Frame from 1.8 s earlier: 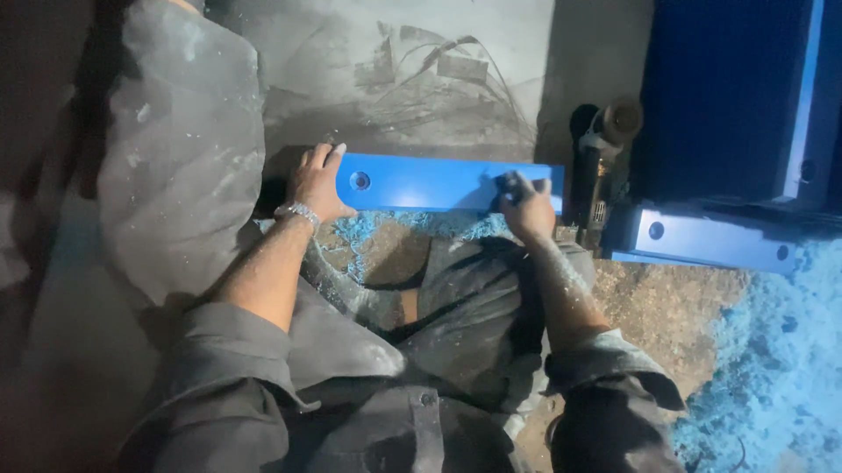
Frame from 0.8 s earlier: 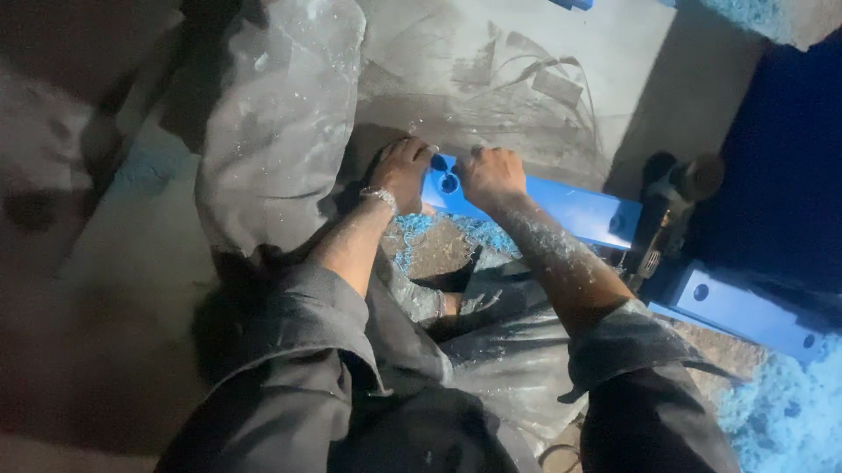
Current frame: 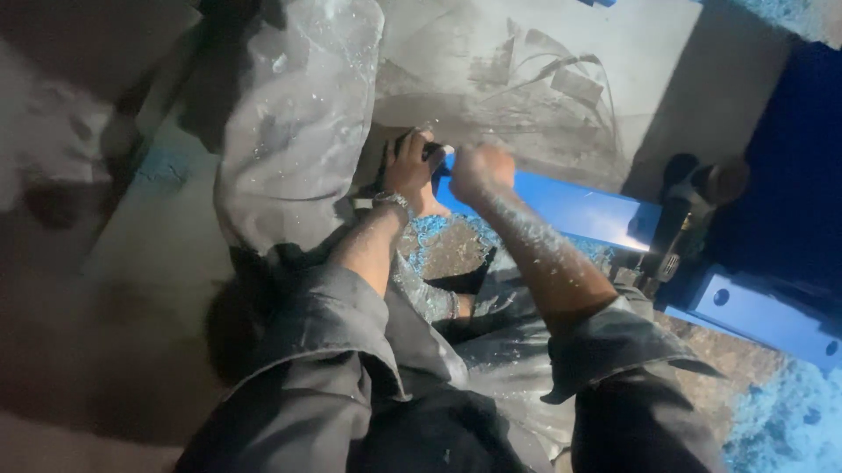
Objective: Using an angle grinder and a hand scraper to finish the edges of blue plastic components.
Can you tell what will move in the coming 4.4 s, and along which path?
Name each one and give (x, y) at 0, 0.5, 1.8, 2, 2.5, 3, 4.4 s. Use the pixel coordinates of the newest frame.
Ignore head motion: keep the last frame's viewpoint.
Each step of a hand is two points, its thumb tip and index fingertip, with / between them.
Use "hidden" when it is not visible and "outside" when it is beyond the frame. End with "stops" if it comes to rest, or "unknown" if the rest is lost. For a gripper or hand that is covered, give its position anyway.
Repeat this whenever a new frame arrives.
blue plastic plank with two holes: (547, 206) (545, 204) (519, 220) (508, 218) outside outside hidden
blue plastic plank with two holes: (774, 322) (774, 322) (774, 322) (774, 322) (774, 322) (774, 322) (700, 368)
small hand scraper: (450, 171) (516, 239) (551, 265) (554, 260) outside (667, 352) (685, 433)
left hand: (444, 218)/(448, 151) (458, 209)/(460, 151) (424, 249)/(457, 176) (411, 249)/(446, 175) unknown
right hand: (460, 171)/(466, 168) (508, 238)/(514, 246) (579, 235)/(567, 240) (577, 233)/(570, 243) outside (675, 343)/(657, 352) (662, 426)/(700, 411)

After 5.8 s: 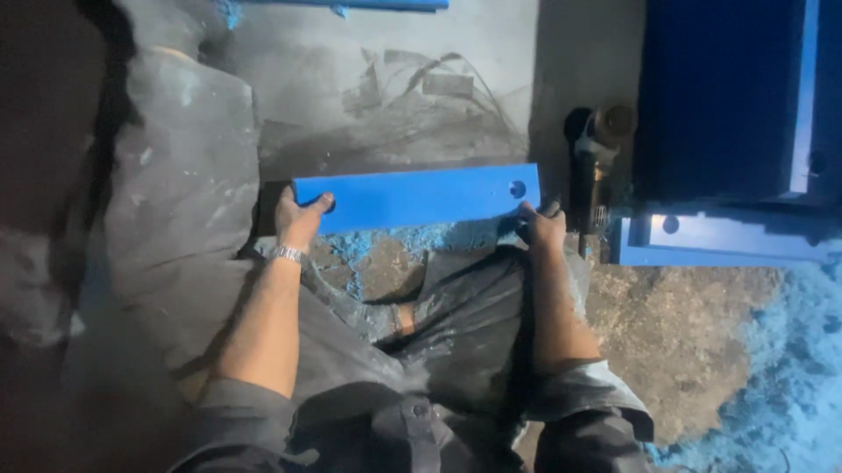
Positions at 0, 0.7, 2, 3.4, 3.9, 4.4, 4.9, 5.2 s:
blue plastic plank with two holes: (417, 198) (415, 198) (418, 200) (491, 186) (498, 181) (494, 178) stops
small hand scraper: (550, 213) (513, 191) (497, 182) (410, 198) (389, 175) (358, 190) (394, 189) (410, 240)
left hand: (333, 194)/(314, 185) (409, 221)/(415, 171) (412, 221)/(412, 172) (366, 221)/(365, 165) (358, 190)/(352, 164) (371, 214)/(352, 153) (368, 215)/(353, 154) (373, 214)/(360, 154)
right hand: (523, 204)/(541, 208) (512, 197)/(510, 190) (501, 180)/(514, 181) (413, 206)/(410, 195) (392, 181)/(391, 179) (371, 194)/(375, 190) (391, 191)/(412, 187) (405, 252)/(411, 237)

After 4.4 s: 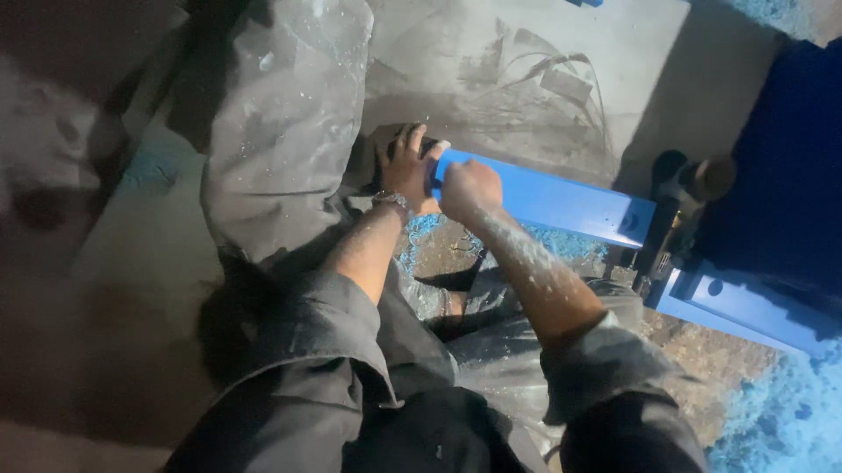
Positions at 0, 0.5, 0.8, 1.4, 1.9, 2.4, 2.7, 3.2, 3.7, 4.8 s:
blue plastic plank with two holes: (543, 202) (547, 202) (549, 199) (557, 195) (562, 203) (570, 198) (585, 182) (571, 178) (577, 180) (570, 179)
small hand scraper: (443, 184) (476, 193) (474, 248) (486, 267) stops
grey angle grinder: (676, 221) (676, 221) (676, 221) (676, 221) (687, 209) (721, 215) (793, 242) (722, 263) (722, 260) (693, 247)
left hand: (440, 209)/(444, 142) (438, 210)/(446, 144) (443, 210)/(453, 146) (470, 223)/(457, 212) (463, 218)/(504, 173) (457, 208)/(491, 163) (472, 174)/(490, 151) (455, 169)/(469, 147) (455, 174)/(471, 152) (451, 170)/(466, 147)
right hand: (453, 191)/(455, 187) (471, 194)/(491, 195) (464, 258)/(472, 244) (631, 248)/(645, 239) (656, 233)/(702, 240) (723, 239)/(708, 232) (767, 294)/(733, 247) (696, 295)/(697, 268) (695, 276)/(721, 252) (662, 263)/(686, 238)

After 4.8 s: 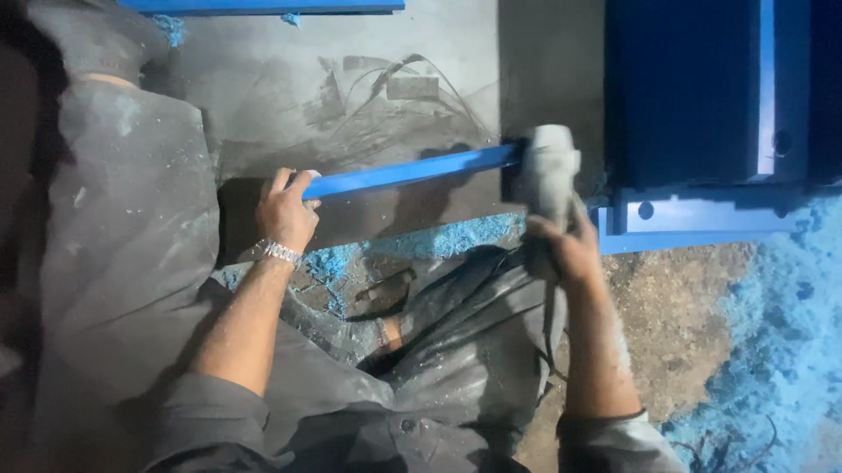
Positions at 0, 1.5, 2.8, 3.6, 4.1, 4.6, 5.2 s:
blue plastic plank with two holes: (432, 168) (448, 170) (458, 167) (476, 166) (473, 168) (469, 167) (444, 164)
grey angle grinder: (549, 197) (593, 217) (505, 222) (448, 227) (360, 244) (519, 213) (649, 253)
left hand: (312, 201)/(315, 175) (340, 203)/(344, 177) (353, 198)/(338, 186) (353, 195)/(352, 172) (352, 197)/(350, 179) (356, 195)/(347, 180) (352, 189)/(328, 175)
right hand: (526, 223)/(549, 188) (582, 236)/(604, 208) (486, 251)/(519, 215) (435, 267)/(473, 222) (356, 276)/(371, 225) (517, 224)/(520, 200) (641, 283)/(630, 251)

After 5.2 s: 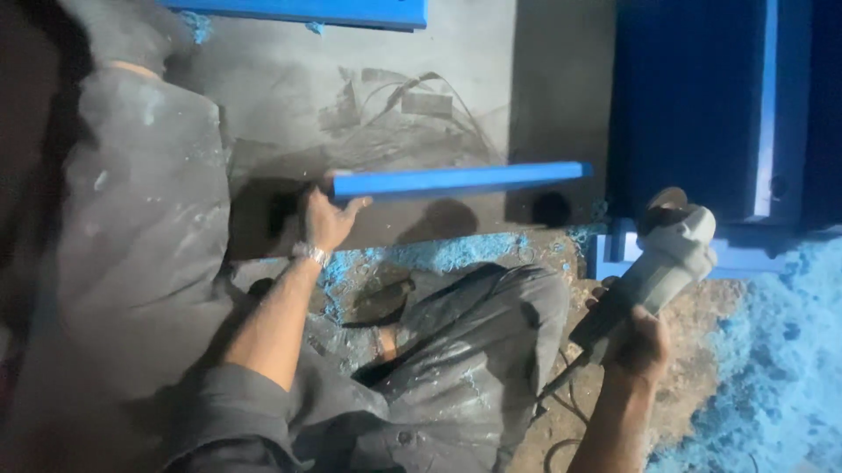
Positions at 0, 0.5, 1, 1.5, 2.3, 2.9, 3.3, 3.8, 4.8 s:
blue plastic plank with two holes: (459, 179) (505, 225) (459, 228) (447, 221) (438, 220) (433, 220) (444, 219) (448, 222) (405, 202)
grey angle grinder: (651, 276) (627, 363) (590, 380) (576, 374) (545, 368) (616, 377) (491, 416) (609, 389) (582, 315)
left hand: (369, 195)/(348, 180) (504, 237)/(503, 199) (448, 278)/(479, 249) (455, 283)/(474, 254) (461, 290)/(471, 254) (439, 298)/(464, 256) (456, 295)/(465, 268) (469, 305)/(475, 266) (450, 216)/(465, 195)
right hand: (642, 304)/(633, 274) (603, 400)/(616, 348) (553, 434)/(576, 377) (538, 430)/(558, 374) (519, 431)/(542, 373) (580, 427)/(606, 377) outside/(508, 403) (578, 453)/(595, 395) (564, 332)/(573, 312)

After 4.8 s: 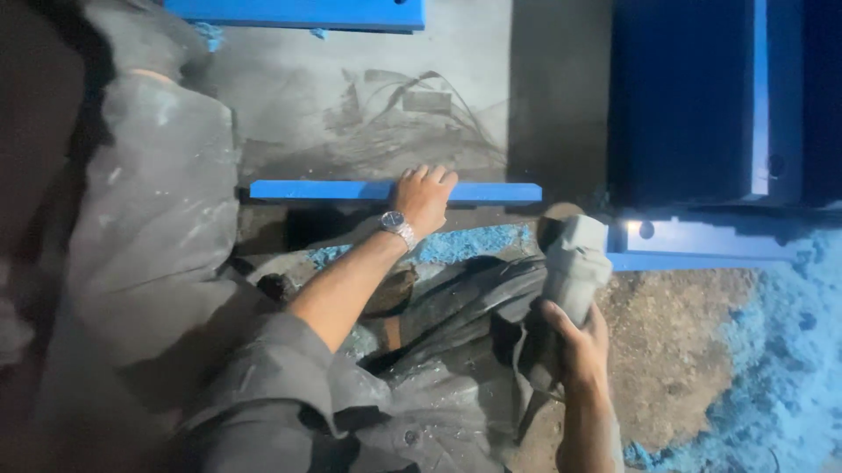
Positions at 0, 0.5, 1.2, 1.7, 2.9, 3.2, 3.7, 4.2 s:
blue plastic plank with two holes: (395, 191) (381, 183) (382, 188) (383, 193) (457, 195) (459, 195) (456, 192) (453, 189)
grey angle grinder: (568, 289) (563, 244) (549, 220) (507, 229) (532, 238) (500, 241) (490, 242) (436, 250)
left hand: (439, 202)/(452, 181) (428, 193)/(434, 169) (354, 205)/(343, 188) (354, 210)/(345, 190) (408, 214)/(409, 191) (364, 221)/(361, 205) (358, 222)/(359, 202) (344, 215)/(353, 194)
right hand: (551, 306)/(561, 287) (545, 255)/(553, 240) (531, 232)/(541, 219) (487, 243)/(506, 225) (514, 248)/(522, 235) (484, 252)/(498, 235) (474, 257)/(493, 238) (420, 267)/(433, 244)

